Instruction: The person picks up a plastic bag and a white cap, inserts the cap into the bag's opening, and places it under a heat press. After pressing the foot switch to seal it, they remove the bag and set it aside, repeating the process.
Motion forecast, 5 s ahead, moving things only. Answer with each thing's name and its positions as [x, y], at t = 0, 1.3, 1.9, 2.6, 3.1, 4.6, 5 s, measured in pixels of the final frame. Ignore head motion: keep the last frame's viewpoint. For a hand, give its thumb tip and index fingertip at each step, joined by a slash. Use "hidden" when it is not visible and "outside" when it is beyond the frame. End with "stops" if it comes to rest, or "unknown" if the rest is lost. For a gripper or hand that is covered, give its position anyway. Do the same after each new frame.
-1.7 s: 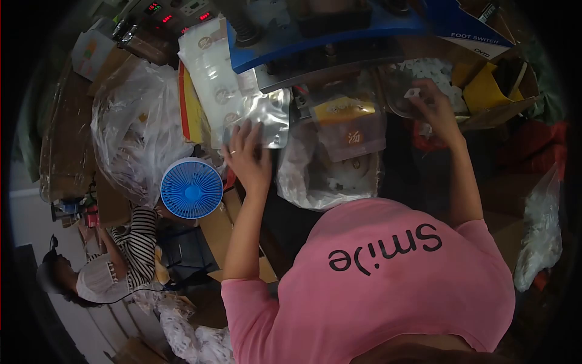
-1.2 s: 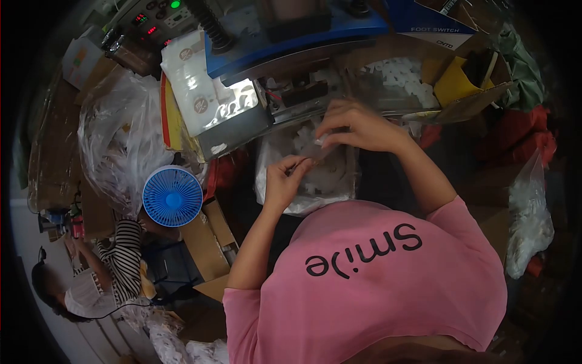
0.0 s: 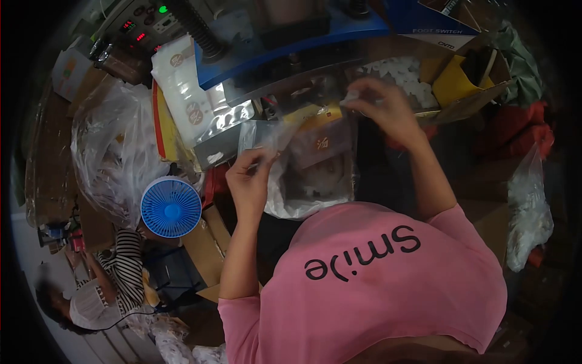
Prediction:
clear pouch with gold label: [266, 141] [312, 123] [312, 123] hidden hidden hidden hidden
clear pouch with gold label: hidden [208, 94] [232, 128] [316, 164] [315, 159] hidden hidden
clear pouch with gold label: hidden hidden hidden [217, 112] [217, 112] [312, 162] [321, 131]
white spout cap: hidden hidden [398, 80] [317, 140] [320, 129] hidden hidden
white spout cap: hidden hidden hidden hidden hidden [321, 143] [301, 86]
left hand: [269, 158]/[270, 152] [190, 86]/[178, 75] [257, 156]/[237, 135] [309, 167]/[311, 165] [306, 159]/[307, 156] [308, 171]/[308, 167] [300, 119]/[304, 124]
right hand: [355, 102]/[353, 87] [388, 88]/[387, 75] [399, 83]/[399, 76] [324, 141]/[317, 133] [325, 132]/[320, 123] [328, 148]/[323, 136] [383, 83]/[387, 71]

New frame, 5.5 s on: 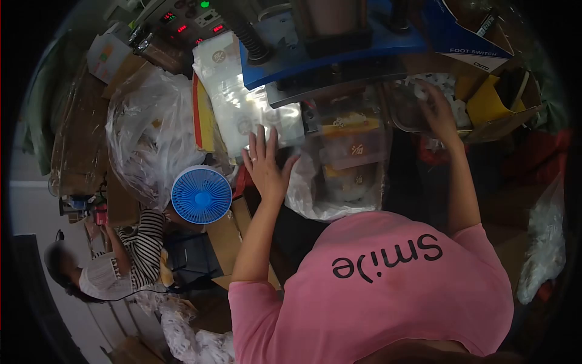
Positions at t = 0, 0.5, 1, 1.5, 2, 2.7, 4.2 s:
clear pouch with gold label: [260, 115] [340, 160] [353, 169] [353, 138] [352, 138] hidden hidden
clear pouch with gold label: hidden [260, 113] [260, 113] [260, 113] [259, 116] [352, 145] hidden
clear pouch with gold label: hidden hidden hidden hidden hidden [254, 106] [354, 170]
white spout cap: [419, 90] [368, 139] [362, 135] hidden hidden hidden hidden
white spout cap: hidden hidden hidden hidden [418, 99] [342, 97] hidden
left hand: [287, 148]/[273, 134] [330, 171]/[330, 167] [344, 160]/[344, 156] [331, 118]/[337, 124] [264, 156]/[264, 153] [338, 132]/[337, 135] [344, 167]/[346, 162]
right hand: [422, 102]/[419, 89] [368, 143]/[372, 132] [364, 140]/[367, 126] [419, 94]/[419, 86] [416, 100]/[416, 89] [413, 94]/[418, 82] [366, 150]/[361, 135]

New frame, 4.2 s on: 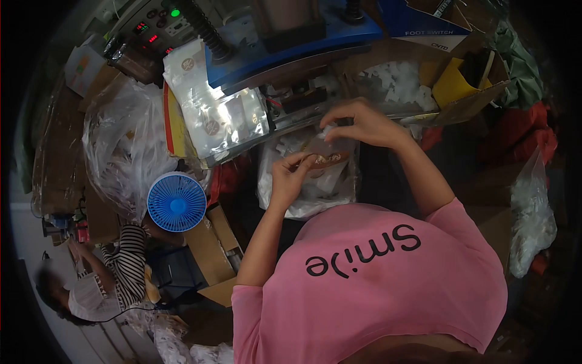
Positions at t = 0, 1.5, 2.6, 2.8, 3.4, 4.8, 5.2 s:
clear pouch with gold label: [226, 114] [321, 160] [315, 130] [315, 130] hidden hidden hidden
clear pouch with gold label: hidden [223, 112] [224, 118] [264, 147] [316, 137] hidden hidden
clear pouch with gold label: hidden hidden hidden [220, 111] [220, 111] [316, 135] [310, 128]
white spout cap: hidden hidden [370, 100] [350, 104] [300, 92] hidden hidden
left hand: [313, 159]/[314, 155] [313, 165]/[311, 164] [244, 156]/[236, 145] [270, 158]/[270, 153] [302, 116]/[307, 122] [302, 120]/[307, 125] [275, 114]/[270, 114]
right hand: [331, 139]/[326, 125] [328, 133]/[328, 120] [374, 107]/[368, 96] [356, 112]/[349, 101] [363, 87]/[362, 75] [373, 88]/[376, 72] [372, 97]/[372, 89]

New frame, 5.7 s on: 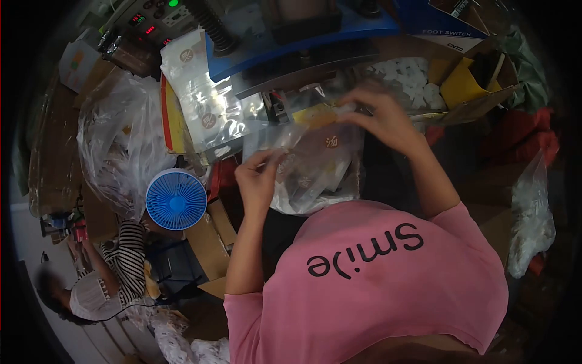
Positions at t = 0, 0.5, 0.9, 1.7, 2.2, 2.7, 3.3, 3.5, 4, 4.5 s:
clear pouch with gold label: [273, 147] [323, 137] [319, 124] hidden hidden hidden hidden hidden hidden hidden
clear pouch with gold label: [221, 107] [221, 107] [221, 107] [321, 168] [319, 124] [320, 124] hidden hidden hidden hidden
clear pouch with gold label: hidden hidden hidden [218, 99] [218, 99] [218, 99] [224, 107] [230, 109] [232, 118] [323, 162]
white spout cap: [344, 110] [307, 89] hidden hidden hidden hidden hidden hidden hidden hidden
white spout cap: hidden hidden [383, 105] [324, 137] hidden hidden hidden hidden hidden hidden
white spout cap: hidden hidden hidden hidden hidden hidden hidden hidden [391, 86] [325, 131]
left hand: [278, 157]/[278, 151] [307, 125]/[310, 133] [290, 113]/[279, 104] [315, 167]/[316, 163] [303, 107]/[310, 114] [243, 130]/[250, 127] [212, 98]/[195, 89] [260, 134]/[232, 112] [250, 147]/[250, 148] [313, 162]/[314, 160]
right hand: [348, 112]/[346, 99] [361, 98]/[360, 74] [382, 108]/[379, 100] [329, 145]/[322, 132] [313, 167]/[309, 154] [312, 187]/[305, 170] [400, 110]/[401, 98] [407, 99]/[409, 91] [389, 92]/[390, 83] [328, 137]/[323, 125]

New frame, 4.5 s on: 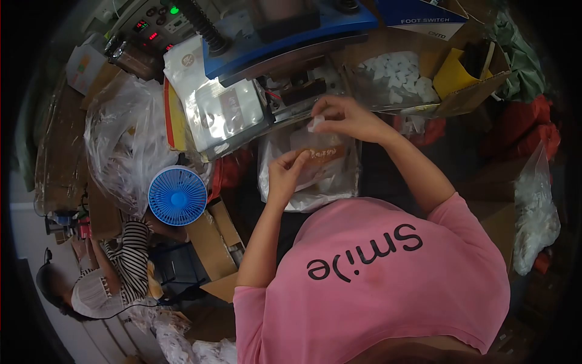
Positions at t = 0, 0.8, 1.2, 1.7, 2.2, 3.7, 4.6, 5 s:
clear pouch with gold label: [316, 155] [318, 117] [318, 117] hidden hidden hidden hidden hidden
clear pouch with gold label: [221, 105] [226, 109] [277, 141] [313, 140] [314, 120] hidden hidden hidden
clear pouch with gold label: hidden hidden [221, 105] [221, 105] [221, 105] [317, 122] hidden hidden
clear pouch with gold label: hidden hidden hidden hidden hidden [221, 109] [321, 162] [320, 125]
white spout cap: hidden [388, 88] [346, 97] [300, 95] hidden hidden hidden hidden
white spout cap: hidden hidden hidden hidden hidden hidden [324, 136] [301, 81]
left hand: [307, 156]/[309, 154] [257, 137]/[235, 118] [279, 153]/[279, 149] [300, 127]/[303, 131] [262, 108]/[245, 98] [297, 99]/[303, 103] [312, 165]/[312, 163] [304, 114]/[307, 125]
right hand: [318, 129]/[314, 119] [389, 93]/[386, 85] [354, 96]/[353, 88] [344, 94]/[344, 75] [382, 88]/[385, 79] [368, 82]/[366, 75] [331, 139]/[325, 130] [372, 91]/[372, 74]

